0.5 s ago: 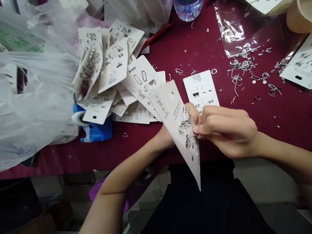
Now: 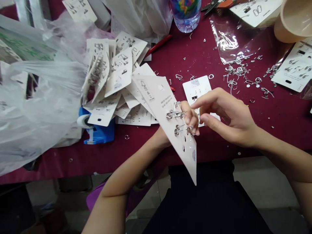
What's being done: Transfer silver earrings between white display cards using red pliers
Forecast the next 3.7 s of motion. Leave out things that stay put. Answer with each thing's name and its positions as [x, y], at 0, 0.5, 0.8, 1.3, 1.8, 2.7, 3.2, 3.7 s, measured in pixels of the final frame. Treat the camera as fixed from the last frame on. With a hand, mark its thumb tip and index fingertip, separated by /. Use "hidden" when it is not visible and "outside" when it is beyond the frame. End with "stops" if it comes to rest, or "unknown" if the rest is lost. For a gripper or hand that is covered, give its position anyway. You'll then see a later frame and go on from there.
white earring display card: [149, 141] hidden hidden [51, 144] [88, 132] [53, 148] [95, 129] [99, 153]
red-handled pliers: [157, 45] [157, 45] [157, 45] [157, 34] [157, 21] hidden hidden hidden
right hand: [200, 114]/[194, 117] [212, 73]/[208, 75] [210, 46]/[202, 37] [166, 79]/[155, 49] outside unknown

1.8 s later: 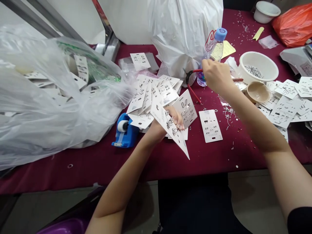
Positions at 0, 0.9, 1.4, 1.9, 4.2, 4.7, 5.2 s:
white earring display card: [170, 126] [166, 128] [171, 126] [178, 136] [192, 144] [191, 141] [181, 136]
red-handled pliers: [193, 81] [216, 91] [202, 108] [205, 108] [199, 133] stops
left hand: [172, 120]/[172, 124] [181, 125]/[171, 128] [184, 123]/[174, 128] [192, 131]/[181, 133] [176, 133]/[177, 137] [178, 124]/[175, 131] unknown
right hand: [208, 73]/[202, 71] [229, 108]/[223, 117] [210, 125]/[208, 127] [204, 129]/[204, 131] [208, 139]/[195, 131] [206, 136]/[192, 129] [206, 135]/[195, 128]

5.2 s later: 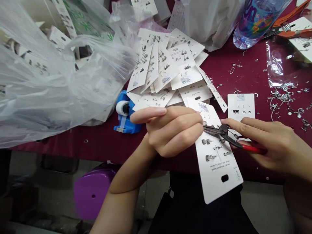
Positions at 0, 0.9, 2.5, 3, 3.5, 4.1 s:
white earring display card: [199, 149] [160, 131] [201, 188] [214, 176] [217, 168] [219, 164]
red-handled pliers: [231, 137] [256, 134] [249, 152] [239, 147] [235, 144] [234, 144]
right hand: [237, 140]/[221, 124] [260, 160]/[227, 127] [252, 175]/[229, 140] [244, 169]/[225, 134] [237, 166]/[227, 138] [235, 160]/[228, 141]

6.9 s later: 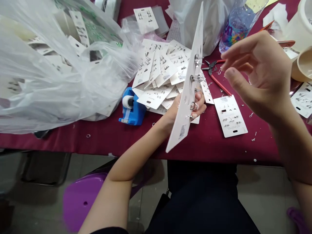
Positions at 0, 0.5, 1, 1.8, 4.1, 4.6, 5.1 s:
white earring display card: [189, 84] [220, 78] [234, 76] [230, 84] [280, 79] [284, 78] outside
left hand: [210, 90]/[189, 100] [201, 102]/[205, 101] [203, 89]/[197, 105] [200, 83]/[193, 102] unknown
right hand: [225, 70]/[222, 60] [236, 70]/[245, 62] [251, 50]/[252, 63] [232, 66]/[239, 66] [272, 91]/[266, 73] [278, 88]/[270, 70] outside

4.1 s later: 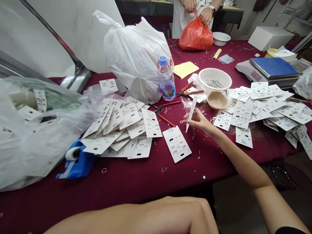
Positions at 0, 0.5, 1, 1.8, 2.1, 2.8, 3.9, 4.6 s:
white earring display card: [191, 113] [193, 112] [212, 98] [229, 91] [228, 95] [236, 88] [224, 89] [218, 91]
white plastic bowl of silver parts: [214, 81] [214, 81] [214, 81] [213, 78] [216, 60] [198, 77] stops
right hand: [185, 122]/[187, 110] [187, 120]/[188, 108] [205, 105]/[204, 94] [222, 93]/[221, 89] [232, 90]/[229, 91] [227, 91]/[226, 87] [216, 94]/[214, 91] [212, 97]/[211, 89]

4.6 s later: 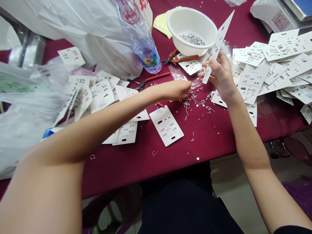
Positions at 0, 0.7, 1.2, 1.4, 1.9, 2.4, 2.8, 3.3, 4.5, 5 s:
white earring display card: [218, 47] [185, 90] stops
red-handled pliers: [148, 83] [148, 83] [148, 83] [148, 84] [149, 86] [139, 71] [137, 124] [143, 132] [142, 130] [138, 130]
small silver hoop earring: hidden [125, 104] [107, 124] [103, 125] [108, 124] [110, 127] [109, 125] [120, 126] [124, 125] [119, 123]
left hand: [184, 95]/[186, 96] [126, 104]/[127, 103] [104, 122]/[110, 123] [99, 124]/[110, 123] [105, 120]/[112, 120] [106, 121]/[113, 120] [109, 122]/[113, 121] [103, 122]/[114, 124] [115, 126]/[120, 123] [113, 125]/[115, 126]
right hand: [207, 58]/[209, 48] [193, 74]/[193, 66] [150, 101]/[150, 71] [151, 98]/[154, 74] [154, 93]/[157, 82] [137, 74]/[141, 84] [134, 131]/[143, 134] [141, 140]/[148, 139] [137, 138]/[148, 140] [132, 141]/[146, 145]

